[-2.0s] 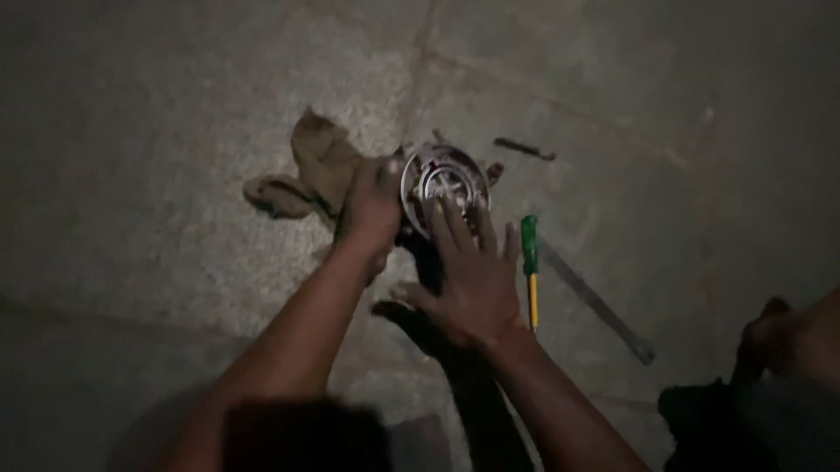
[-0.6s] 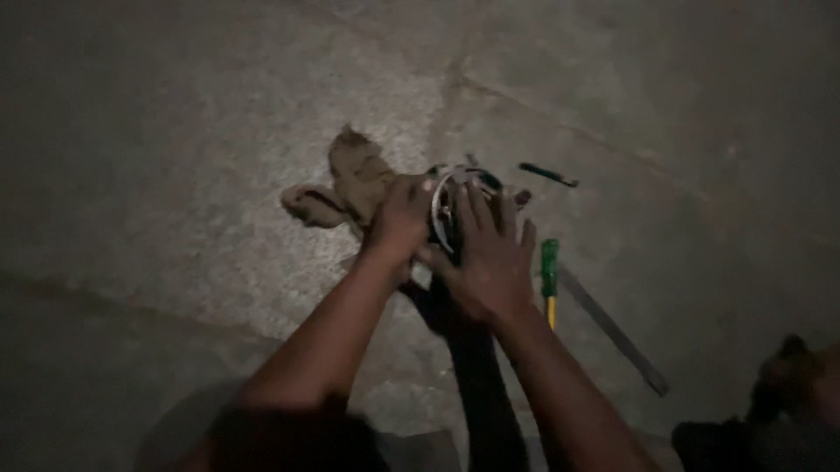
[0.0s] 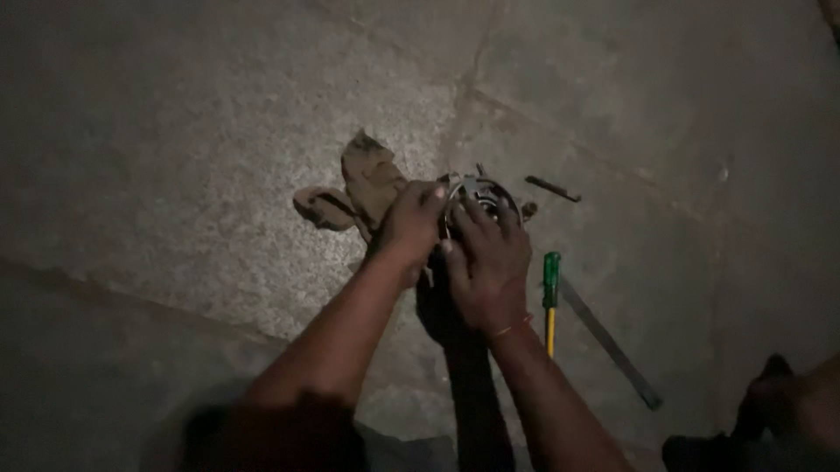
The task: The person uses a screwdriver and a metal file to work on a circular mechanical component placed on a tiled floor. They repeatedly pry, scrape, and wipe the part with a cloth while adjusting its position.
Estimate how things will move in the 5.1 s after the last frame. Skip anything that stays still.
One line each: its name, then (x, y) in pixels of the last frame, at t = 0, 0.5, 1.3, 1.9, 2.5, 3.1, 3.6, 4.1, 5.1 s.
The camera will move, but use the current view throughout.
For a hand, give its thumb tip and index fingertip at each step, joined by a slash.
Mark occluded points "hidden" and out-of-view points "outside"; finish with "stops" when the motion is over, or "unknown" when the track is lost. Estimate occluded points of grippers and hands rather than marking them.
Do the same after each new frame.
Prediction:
round metal mechanical housing: (482, 220) (479, 218) (463, 221) (457, 227) (456, 225) (470, 220) (472, 222) stops
left hand: (443, 184)/(450, 188) (444, 181)/(450, 182) (430, 194)/(449, 189) (420, 195)/(437, 189) (428, 191)/(448, 191) (432, 190)/(451, 187) (441, 186)/(457, 188) (443, 190)/(438, 184) (433, 191)/(427, 178)
right hand: (446, 246)/(456, 205) (443, 223)/(450, 212) (462, 199)/(461, 184) (471, 191)/(469, 180) (453, 197)/(452, 186) (449, 256)/(433, 218) (450, 273)/(443, 239) (472, 298)/(469, 267) (471, 300)/(468, 269)

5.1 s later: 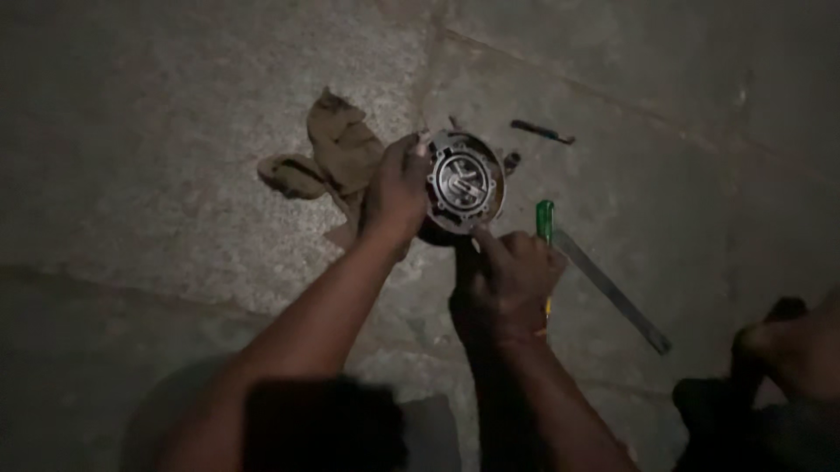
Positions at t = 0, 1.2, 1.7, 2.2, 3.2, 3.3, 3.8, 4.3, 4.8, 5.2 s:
round metal mechanical housing: (463, 184) (456, 181) (455, 182) (456, 169) (448, 180) (448, 181) (448, 181) (447, 180) (449, 183) (464, 180)
right hand: (467, 259)/(460, 227) (458, 250)/(455, 224) (453, 252)/(451, 226) (444, 246)/(444, 215) (449, 244)/(451, 223) (459, 245)/(458, 222) (463, 254)/(461, 222) (471, 242)/(470, 215) (460, 246)/(460, 222) (471, 245)/(473, 220)

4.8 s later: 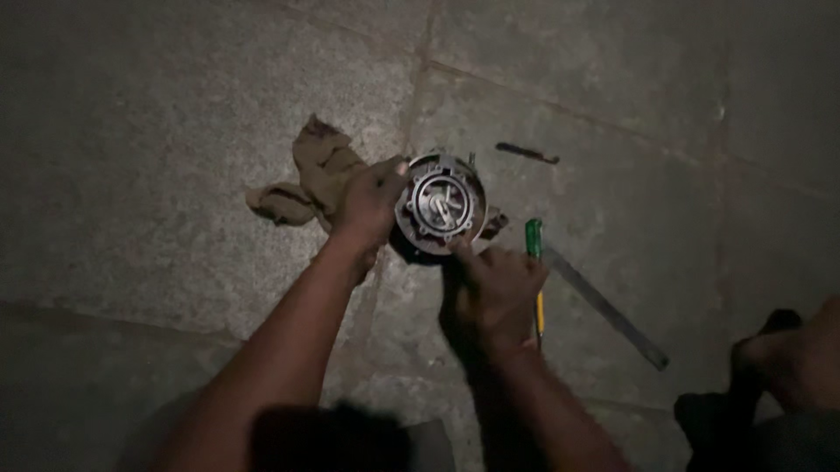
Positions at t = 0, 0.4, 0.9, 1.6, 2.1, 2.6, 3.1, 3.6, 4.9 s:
left hand: (404, 166)/(409, 163) (422, 181)/(420, 161) (416, 174)/(393, 158) (404, 163)/(399, 144) (402, 165)/(402, 149) stops
right hand: (453, 267)/(453, 243) (465, 265)/(465, 240) (465, 262)/(465, 240) (445, 267)/(448, 243) (447, 267)/(449, 245) (469, 259)/(463, 236) (460, 258)/(459, 234) (468, 251)/(463, 235) (474, 244)/(471, 236)

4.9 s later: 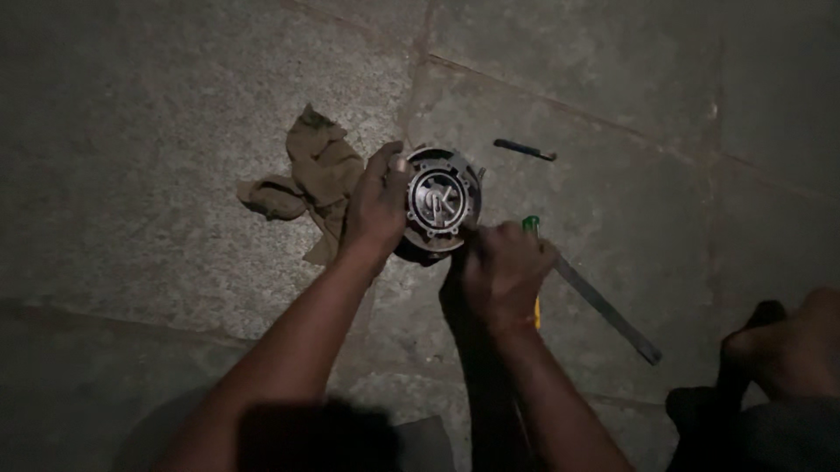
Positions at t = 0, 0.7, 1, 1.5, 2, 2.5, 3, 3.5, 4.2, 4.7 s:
right hand: (470, 240)/(468, 233) (475, 219)/(477, 207) (470, 217)/(471, 204) (475, 195)/(477, 185) (469, 176)/(470, 166) (471, 177)/(466, 159) (464, 194)/(458, 176) (462, 180)/(462, 170) (460, 192)/(457, 169) (482, 187)/(484, 173)

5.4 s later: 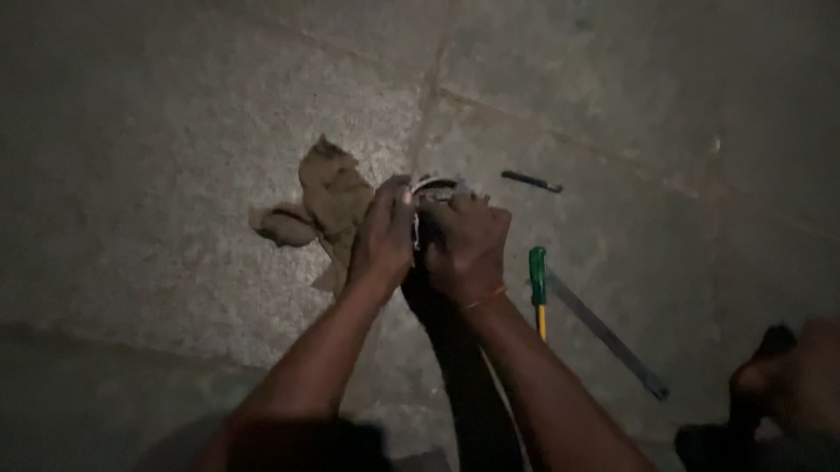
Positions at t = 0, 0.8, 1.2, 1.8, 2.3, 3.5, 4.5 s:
right hand: (439, 219)/(430, 200) (472, 258)/(473, 245) (479, 228)/(471, 205) (464, 270)/(457, 258) (453, 278)/(441, 254) (412, 270)/(420, 240) (418, 270)/(416, 243)

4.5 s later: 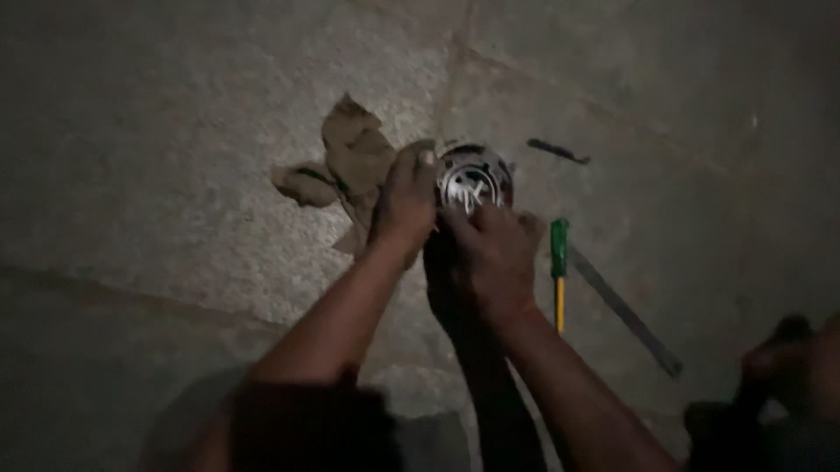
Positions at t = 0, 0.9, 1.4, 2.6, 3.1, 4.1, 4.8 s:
round metal mechanical housing: (471, 193) (472, 188) (466, 195) (464, 187) (466, 191) (466, 210) (465, 209)
left hand: (425, 154)/(428, 143) (428, 154)/(435, 142) (428, 154)/(435, 144) (426, 142)/(434, 136) (428, 148)/(438, 148) (446, 158)/(440, 169) (444, 159)/(445, 159)
right hand: (436, 238)/(435, 211) (444, 209)/(445, 170) (463, 192)/(461, 168) (441, 201)/(432, 163) (434, 198)/(439, 165) (507, 182)/(509, 172) (495, 170)/(493, 163)

